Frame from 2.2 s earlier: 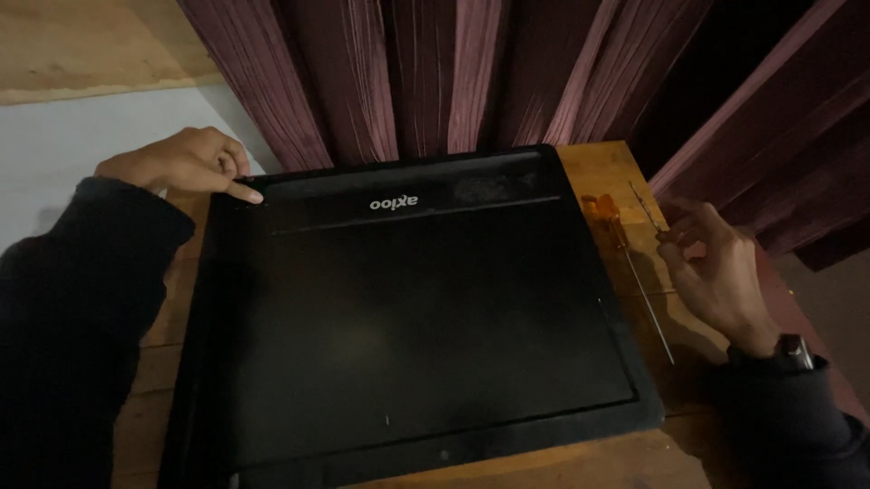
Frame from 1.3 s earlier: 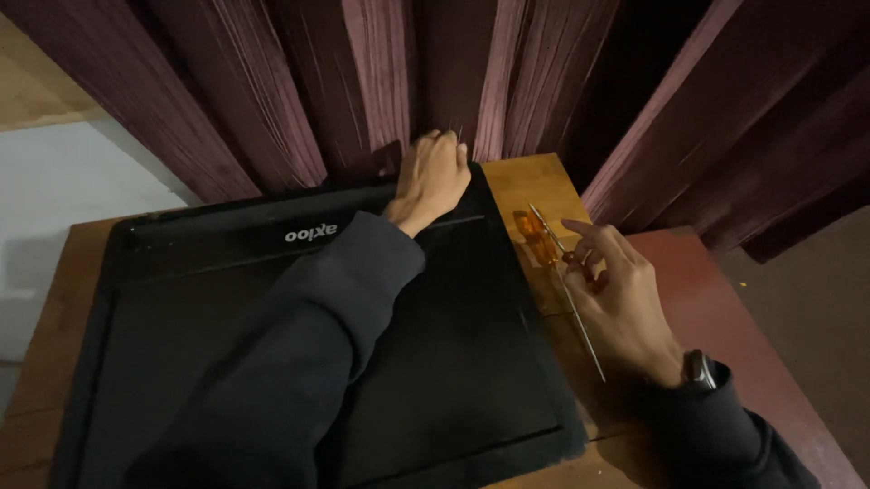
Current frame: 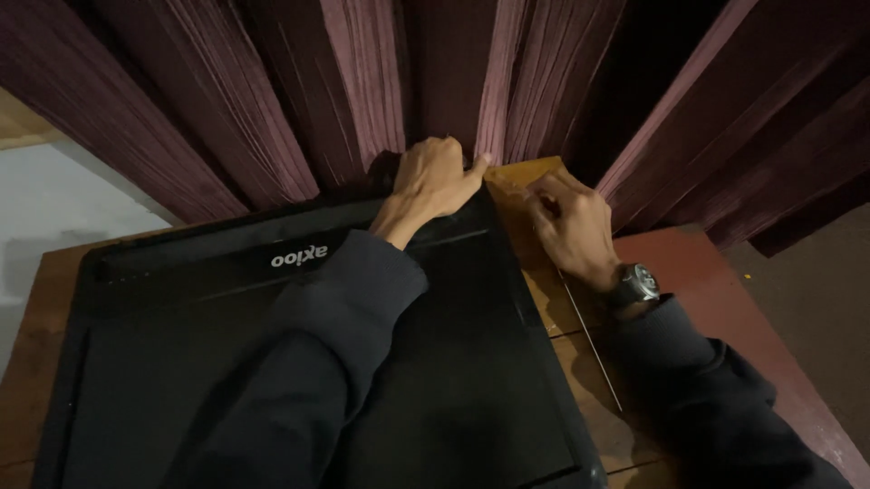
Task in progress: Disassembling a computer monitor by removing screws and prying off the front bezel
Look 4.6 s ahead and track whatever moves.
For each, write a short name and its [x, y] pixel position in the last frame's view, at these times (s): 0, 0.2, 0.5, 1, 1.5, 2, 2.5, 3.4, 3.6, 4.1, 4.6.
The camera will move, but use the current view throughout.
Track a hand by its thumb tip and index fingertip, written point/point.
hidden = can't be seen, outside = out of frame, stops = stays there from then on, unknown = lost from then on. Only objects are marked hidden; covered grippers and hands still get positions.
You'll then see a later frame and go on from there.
black Axioo monitor bezel: [313, 360] [314, 357] [314, 358] [316, 358] [310, 364] [318, 366] [315, 375] stops
short orange-handled screwdriver: [537, 200] [533, 208] [535, 215] [539, 212] [603, 293] [594, 291] [587, 294] stops
left hand: [486, 154]/[451, 187] [488, 153]/[452, 182] [497, 161]/[454, 178] [498, 163]/[456, 180] [513, 186]/[493, 182] [595, 395]/[558, 360] [648, 446]/[582, 394] [642, 459]/[571, 403] [647, 460]/[580, 414] outside outside
right hand: [521, 192]/[525, 196] [513, 203]/[527, 208] [514, 207]/[536, 216] [535, 211]/[543, 212] [592, 303]/[593, 288] [587, 307]/[590, 283] [571, 323]/[575, 291] [584, 315]/[583, 295] [585, 315]/[582, 295] [582, 308]/[582, 294] [583, 308]/[581, 291]

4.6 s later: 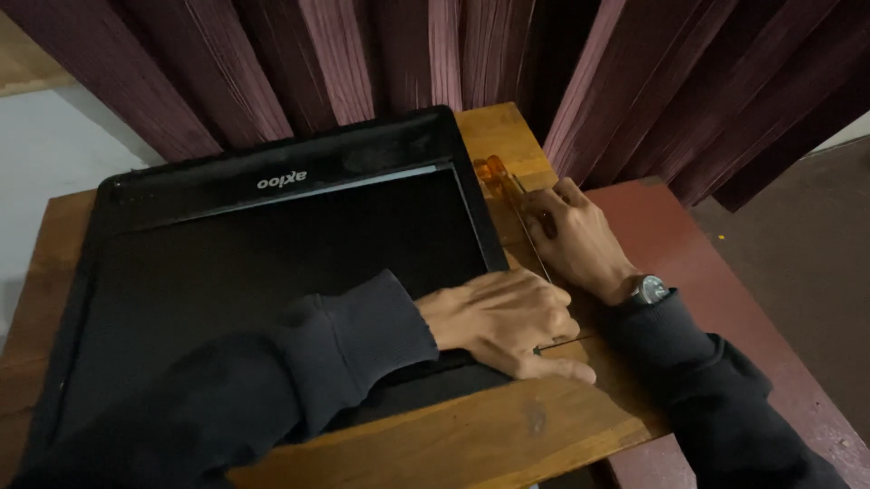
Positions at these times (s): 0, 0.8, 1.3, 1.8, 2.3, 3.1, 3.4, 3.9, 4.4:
black Axioo monitor bezel: [288, 278] [291, 287] [299, 285] [299, 285] [290, 284] [349, 264] [352, 262] [358, 263] [352, 268]
left hand: [583, 381]/[522, 341] [577, 356]/[532, 333] [359, 401]/[351, 356] outside/[93, 471] [154, 485]/[103, 463] [145, 247]/[112, 209] [148, 249]/[105, 223] [152, 257]/[122, 200] [157, 158]/[145, 172]
right hand: [530, 220]/[527, 206] [523, 224]/[539, 204] [472, 329]/[471, 313] [353, 434]/[326, 393] [365, 425]/[340, 395] [242, 213]/[240, 186] [168, 182]/[170, 150] [171, 167]/[167, 161] [216, 174]/[218, 157]

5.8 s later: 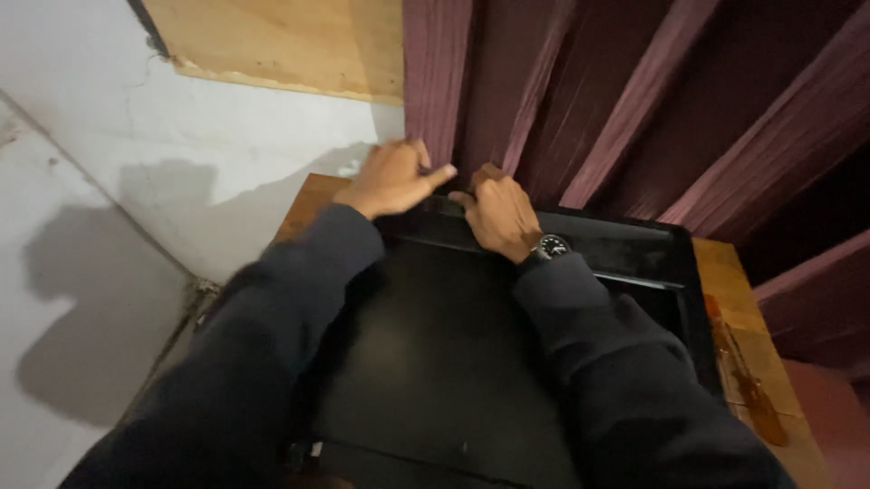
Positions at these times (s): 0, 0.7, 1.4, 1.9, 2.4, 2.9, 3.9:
black Axioo monitor bezel: [503, 333] [506, 334] [501, 333] [513, 326] [506, 316] [569, 318] [613, 362]
left hand: [447, 170]/[425, 172] [390, 199]/[360, 171] [394, 183]/[355, 163] [341, 260]/[302, 236] [301, 413]/[243, 417] [296, 438]/[312, 420] [306, 393]/[341, 393]
right hand: [458, 192]/[471, 192] [452, 192]/[473, 193] [429, 186]/[460, 205] [433, 176]/[463, 183] [436, 151]/[468, 156] [500, 119]/[540, 145] outside

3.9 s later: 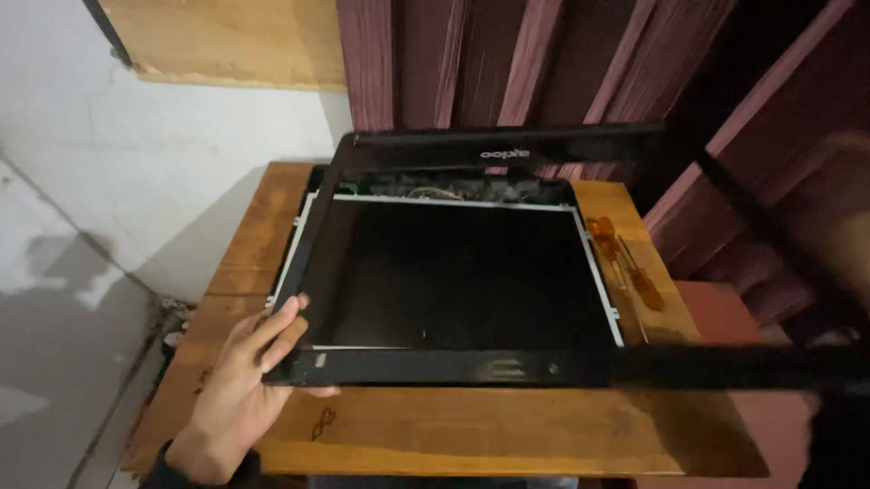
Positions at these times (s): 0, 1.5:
black Axioo monitor bezel: [523, 251] [595, 175]
left hand: [287, 303]/[316, 304] [356, 159]/[339, 105]
right hand: [775, 207]/[789, 146] [794, 253]/[797, 266]

